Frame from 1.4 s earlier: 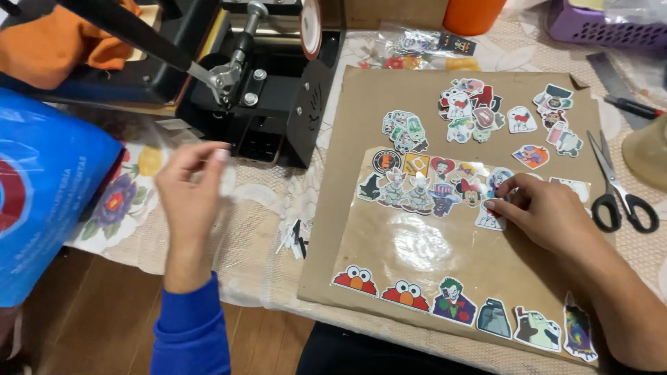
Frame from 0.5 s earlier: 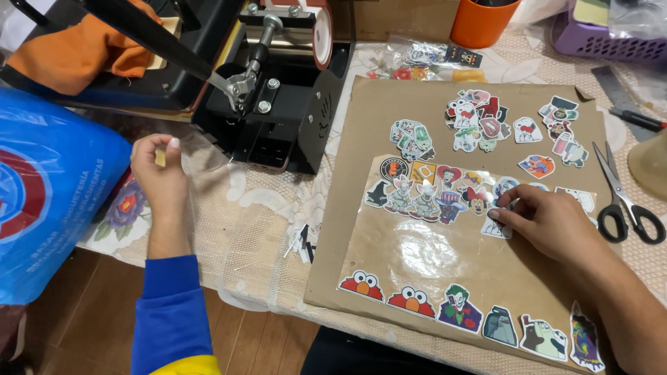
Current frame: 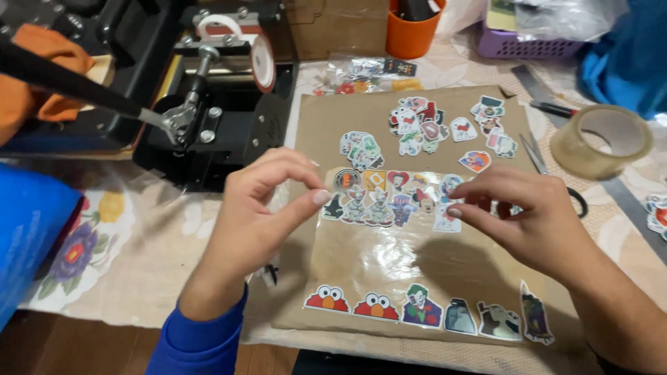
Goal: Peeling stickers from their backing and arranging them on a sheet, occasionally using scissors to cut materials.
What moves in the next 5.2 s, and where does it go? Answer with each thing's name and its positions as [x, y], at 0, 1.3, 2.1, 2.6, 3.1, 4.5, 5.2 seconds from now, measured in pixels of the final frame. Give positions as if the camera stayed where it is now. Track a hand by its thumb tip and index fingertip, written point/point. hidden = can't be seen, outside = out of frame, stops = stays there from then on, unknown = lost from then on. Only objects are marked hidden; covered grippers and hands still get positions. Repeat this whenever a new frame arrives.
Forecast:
strip of clear tape: [360, 195] [468, 178] [473, 179] [469, 188] [466, 184] [467, 170] [462, 169]
left hand: [327, 192]/[321, 195] [432, 189]/[447, 191] [437, 184]/[447, 186] [446, 184]/[439, 142] [444, 189]/[445, 170] [444, 170]/[442, 164] [448, 172]/[452, 166]
right hand: [452, 213]/[452, 200] [523, 175]/[508, 177] [503, 194]/[508, 166] [487, 206]/[502, 167] [487, 189]/[496, 175] [484, 174]/[495, 168] [476, 171]/[479, 160]

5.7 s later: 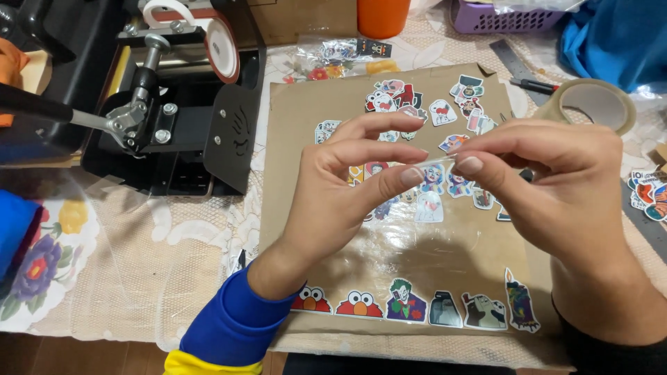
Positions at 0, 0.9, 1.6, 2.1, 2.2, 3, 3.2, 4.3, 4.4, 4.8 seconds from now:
black-handled scissors: [527, 172] [530, 167] [559, 156] [471, 245] [471, 238] [479, 229] [483, 223] [556, 188] [554, 189] [563, 194]
strip of clear tape: [438, 160] [434, 175] [431, 173] [457, 192] [460, 193] [450, 191] [450, 189] [230, 79] [220, 79] [179, 74]
left hand: [420, 173]/[423, 158] [412, 178]/[419, 169] [411, 179]/[416, 145] [443, 197]/[448, 189] [444, 198]/[448, 188] [453, 204]/[460, 183] [450, 200]/[442, 183] [256, 122]/[215, 76] [247, 125]/[201, 76] [220, 125]/[155, 72]
right hand: [460, 154]/[461, 154] [543, 185]/[545, 165] [552, 180]/[557, 149] [430, 290]/[452, 253] [427, 285]/[442, 236] [432, 258]/[463, 245] [435, 252]/[464, 241] [571, 217]/[567, 186] [579, 218]/[567, 188] [397, 127]/[397, 118]

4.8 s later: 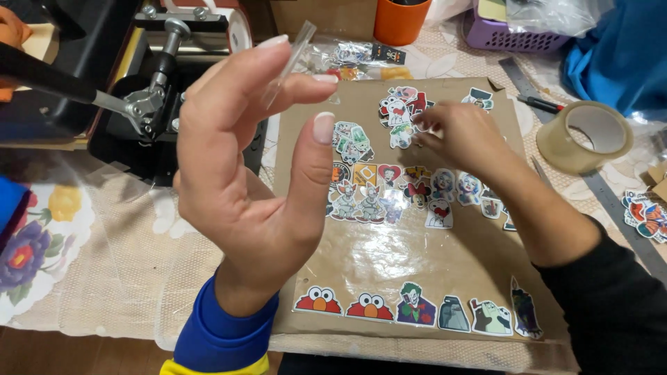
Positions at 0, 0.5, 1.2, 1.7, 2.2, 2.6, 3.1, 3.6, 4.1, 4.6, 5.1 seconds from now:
strip of clear tape: [290, 63] [230, 75] [371, 70] [441, 90] [542, 259] [556, 262] [437, 104] hidden hidden hidden hidden
Snoopy sticker with red heart: [396, 110] [397, 108] [455, 118] [470, 176] [528, 224] [535, 227] [512, 241] [335, 232] [325, 235] stops
left hand: [317, 117]/[268, 58] [297, 112]/[234, 54] [383, 123]/[358, 66] [389, 150]/[439, 97] [505, 273]/[526, 263] [520, 271]/[540, 265] [447, 219]/[437, 111] [325, 267]/[280, 205] [331, 281]/[299, 229] [333, 281]/[308, 236] [327, 282]/[313, 242]
right hand: [418, 134]/[418, 124] [399, 104]/[406, 96] [459, 115]/[460, 104] [502, 208]/[489, 199] [539, 276]/[518, 264] [549, 286]/[523, 269] [533, 277]/[523, 271] [342, 221]/[348, 211] [333, 225]/[342, 218] [332, 227]/[340, 221] [332, 219]/[346, 218]

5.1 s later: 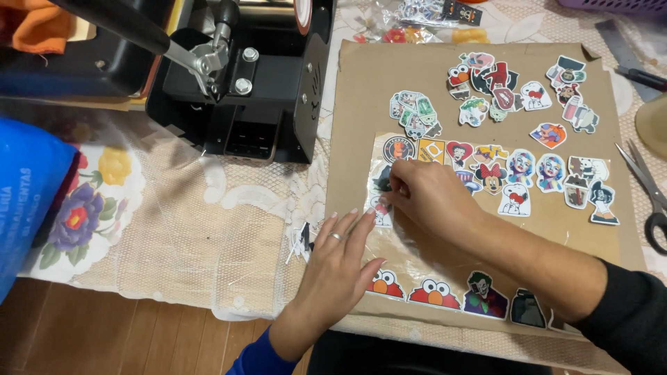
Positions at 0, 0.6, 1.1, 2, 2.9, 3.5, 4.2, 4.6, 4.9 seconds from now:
black-handled scissors: [654, 196] [646, 198] outside [606, 315] [545, 312] [533, 279] [631, 237] outside outside
strip of clear tape: hidden hidden [514, 294] [535, 315] [543, 287] [558, 312] [470, 187] [427, 126] [407, 116]
left hand: [383, 260]/[372, 218] [384, 255]/[384, 240] [510, 302]/[513, 291] [538, 326]/[526, 291] [538, 289]/[535, 277] [541, 320]/[532, 270] [485, 263]/[488, 253] [435, 173]/[427, 129] [419, 161]/[401, 121]
right hand: [388, 195]/[404, 194] [656, 230]/outside [617, 307]/[647, 278] [546, 325]/[571, 326] [514, 363]/[530, 324] [512, 295]/[534, 284] [619, 268]/[634, 233] [653, 200]/[652, 180] [541, 141]/[566, 127]

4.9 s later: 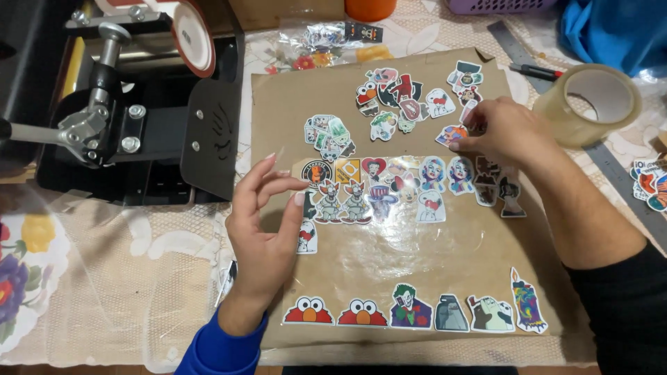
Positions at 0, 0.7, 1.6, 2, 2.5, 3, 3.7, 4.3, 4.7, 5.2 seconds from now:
black-handled scissors: [578, 195] [589, 205] stops
orange and purple sticker: [452, 136] [401, 215] [423, 285] [445, 332] [446, 340] [439, 329] [411, 213] [402, 210] [402, 210] [404, 216]
left hand: [298, 195]/[273, 160] [302, 194]/[276, 158] [370, 301]/[361, 320] outside [412, 342]/[417, 351] [412, 323]/[343, 244] [412, 286]/[384, 202] [411, 291]/[391, 209] [409, 287]/[390, 209] [372, 248]/[379, 233]
right hand: [449, 145]/[473, 127] [412, 211]/[401, 197] [488, 311]/[455, 296] [513, 363]/[469, 323] [504, 372]/[469, 341] [496, 367]/[465, 336] [418, 214]/[414, 180] [413, 213]/[414, 180] [405, 210]/[420, 190] [466, 188]/[474, 178]

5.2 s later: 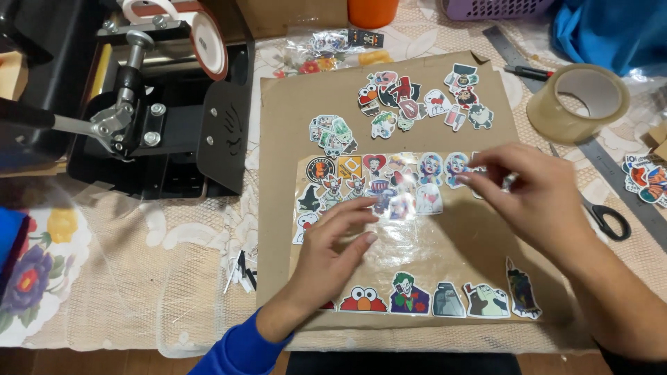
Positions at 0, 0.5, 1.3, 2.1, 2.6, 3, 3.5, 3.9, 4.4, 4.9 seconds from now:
black-handled scissors: [590, 206] [575, 202] [502, 257] [507, 255] [511, 254] [511, 253] [449, 310] [446, 302] [443, 291] [426, 279]
strip of clear tape: hidden [356, 255] [420, 272] [427, 272] [432, 270] [432, 269] [436, 269] [440, 273] [437, 268] hidden
left hand: [371, 235]/[378, 222] [348, 265]/[357, 257] [402, 278]/[410, 276] [416, 276]/[416, 272] [422, 274]/[422, 271] [421, 273]/[422, 270] [425, 278]/[430, 266] [431, 277]/[440, 274] [426, 273]/[437, 268] [425, 317]/[432, 278]
right hand: [460, 180]/[468, 171] [588, 235]/[585, 204] [440, 291]/[457, 283] [443, 283]/[462, 282] [445, 282]/[463, 279] [445, 280]/[464, 279] [410, 353]/[432, 318] [404, 343]/[422, 313] [405, 327]/[424, 310] [423, 291]/[430, 280]

